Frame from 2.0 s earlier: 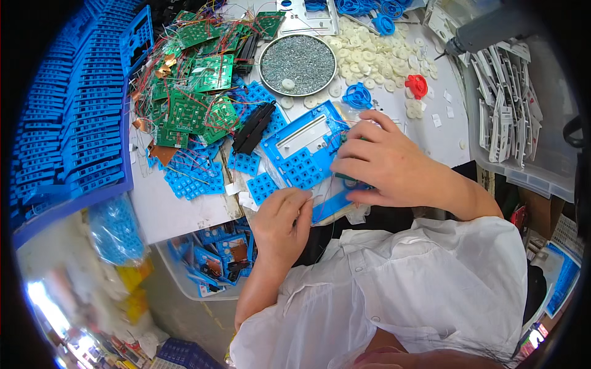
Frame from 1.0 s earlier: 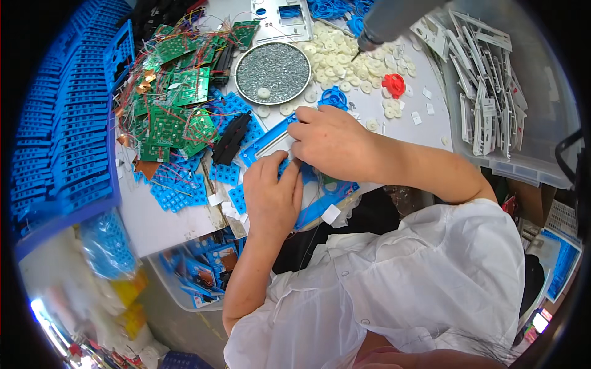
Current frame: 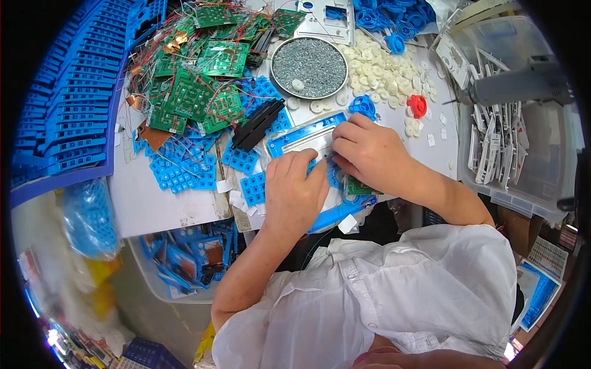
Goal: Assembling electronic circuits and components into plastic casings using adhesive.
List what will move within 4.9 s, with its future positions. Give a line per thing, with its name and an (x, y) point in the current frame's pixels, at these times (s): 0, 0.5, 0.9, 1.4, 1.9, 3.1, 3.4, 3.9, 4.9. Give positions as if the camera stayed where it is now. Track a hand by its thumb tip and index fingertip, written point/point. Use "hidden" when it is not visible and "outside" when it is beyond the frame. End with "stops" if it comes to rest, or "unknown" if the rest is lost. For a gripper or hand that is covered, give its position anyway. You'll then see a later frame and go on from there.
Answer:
green and brown wired circuit board: (356, 184) (360, 182) (362, 180) (360, 181) (365, 181) (369, 181) (387, 178) hidden hidden
left hand: (321, 178)/(324, 166) (324, 178)/(321, 170) (319, 172)/(322, 163) (317, 173)/(320, 164) (318, 172)/(321, 162) (321, 173)/(323, 165) (318, 172)/(321, 164) (305, 179)/(310, 161) (292, 204)/(279, 198)
right hand: (342, 160)/(344, 153) (344, 179)/(344, 171) (374, 204)/(373, 199) (376, 210)/(380, 205) (373, 219)/(374, 205) (372, 214)/(379, 208) (396, 214)/(403, 208) (419, 221)/(421, 222) (358, 177)/(362, 167)

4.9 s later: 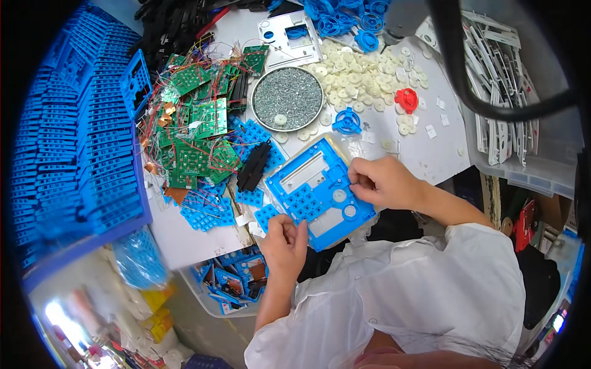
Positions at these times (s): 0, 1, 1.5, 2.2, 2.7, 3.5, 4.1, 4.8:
green and brown wired circuit board: (191, 159) (192, 158) (131, 168) (144, 184) (144, 195) (189, 242) (212, 256) (283, 250)
left hand: (303, 224)/(290, 222) (196, 168)/(178, 167) (121, 181)/(123, 184) (123, 172)/(126, 179) (131, 184)/(134, 189) (170, 222)/(169, 223) (193, 235)/(187, 236) (252, 266)/(230, 251)
right hand: (355, 191)/(357, 181) (368, 148)/(359, 120) (354, 178)/(343, 167) (345, 192)/(339, 187) (333, 198)/(326, 194) (292, 239)/(269, 234) (271, 244)/(251, 237) (295, 245)/(279, 241)

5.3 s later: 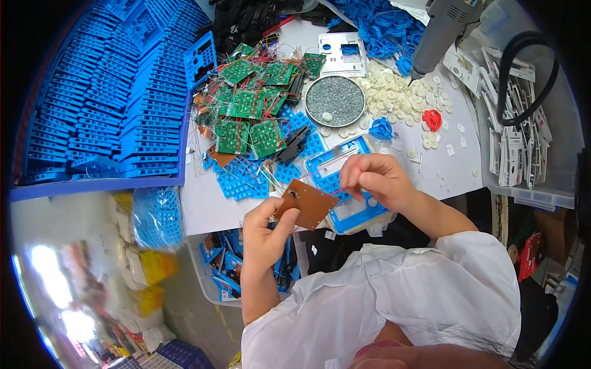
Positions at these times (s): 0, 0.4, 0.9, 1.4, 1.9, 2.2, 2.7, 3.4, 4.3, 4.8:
green and brown wired circuit board: (306, 204) (297, 206) (318, 200) (293, 214) (297, 214) (305, 211) (331, 221) (373, 234) (340, 190) (336, 191)
left hand: (296, 212)/(295, 209) (288, 212)/(286, 211) (316, 240)/(299, 222) (291, 222)/(300, 205) (294, 221)/(299, 199) (302, 219)/(306, 194) (328, 229)/(340, 217) (366, 246)/(372, 240) (351, 259)/(350, 224) (333, 247)/(330, 221)
right hand: (360, 176)/(352, 184) (363, 194)/(351, 189) (330, 218)/(322, 213) (339, 210)/(330, 192) (335, 211)/(320, 199) (348, 221)/(335, 214) (421, 192)/(416, 176) (380, 235)/(368, 228) (342, 187)/(334, 179) (339, 186)/(336, 179)

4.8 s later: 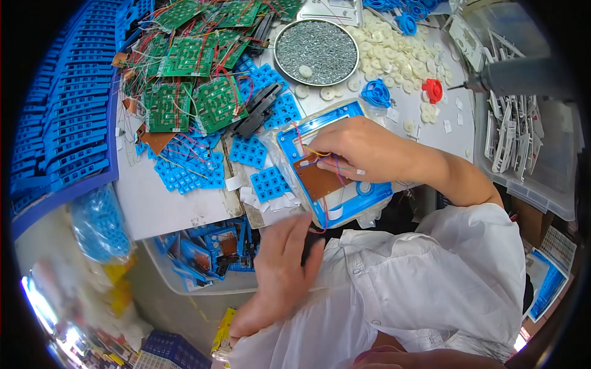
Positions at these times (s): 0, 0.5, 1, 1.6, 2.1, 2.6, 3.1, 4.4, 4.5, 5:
gray electric screwdriver: (526, 75) (526, 75) (526, 75) (492, 28) (531, 55) (538, 112) (527, 209) (492, 107) (488, 126) (444, 187)
left hand: (319, 245)/(314, 215) (332, 223)/(324, 190) (332, 211)/(331, 185) (322, 41)/(311, 43) (320, 107)/(306, 100) (317, 218)/(321, 215) (355, 203)/(359, 194) (314, 36)/(303, 41) (320, 71)/(310, 68) (318, 188)/(318, 184)
right hand: (324, 167)/(318, 157) (369, 164)/(357, 134) (465, 143)/(496, 112) (445, 35)/outside unknown

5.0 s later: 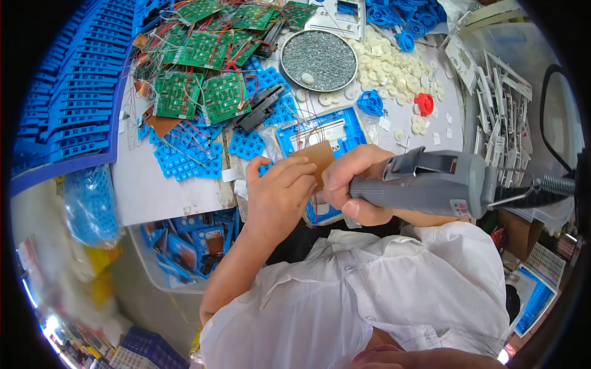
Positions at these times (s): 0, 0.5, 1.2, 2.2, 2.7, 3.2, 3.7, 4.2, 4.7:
gray electric screwdriver: (429, 186) (421, 217) (471, 160) (481, 157) (441, 158) (429, 169) (457, 176) (422, 154) (408, 136)
left hand: (310, 186)/(311, 182) (312, 185)/(312, 181) (325, 169)/(326, 162) (331, 99)/(326, 92) (327, 49)/(311, 50) (305, 165)/(306, 157) (316, 184)/(316, 180) (311, 198)/(305, 185) (313, 205)/(307, 194)
right hand: (344, 208)/(332, 181) (325, 220)/(326, 205) (392, 190)/(378, 147) (410, 179)/(401, 132) (351, 173)/(345, 140) (332, 170)/(342, 155) (359, 213)/(337, 175) (309, 179)/(306, 164) (301, 184)/(301, 147)

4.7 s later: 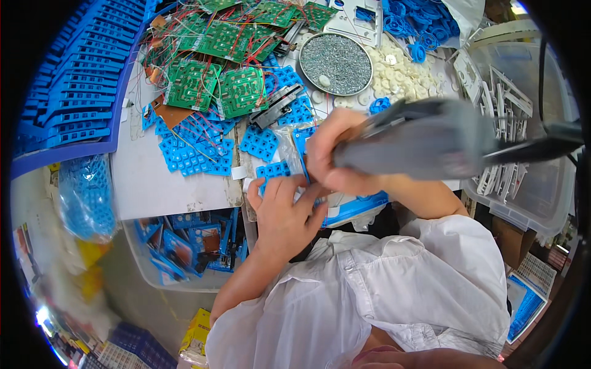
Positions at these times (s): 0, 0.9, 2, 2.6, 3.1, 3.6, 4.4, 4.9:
gray electric screwdriver: (420, 146) hidden (486, 96) stops
left hand: (321, 208)/(316, 196) (330, 212)/(327, 207) (331, 217)/(341, 220) (335, 219)/(337, 219) (344, 217)/(346, 214) (342, 219)/(347, 213) (350, 212)/(347, 211) (320, 208)/(329, 201)
right hand: (326, 187)/(325, 150) (351, 206)/(350, 199) (350, 215)/(353, 210) (349, 218)/(352, 211) (356, 214)/(358, 207) (360, 213)/(362, 206) (363, 209)/(361, 206) (358, 210)/(359, 204)

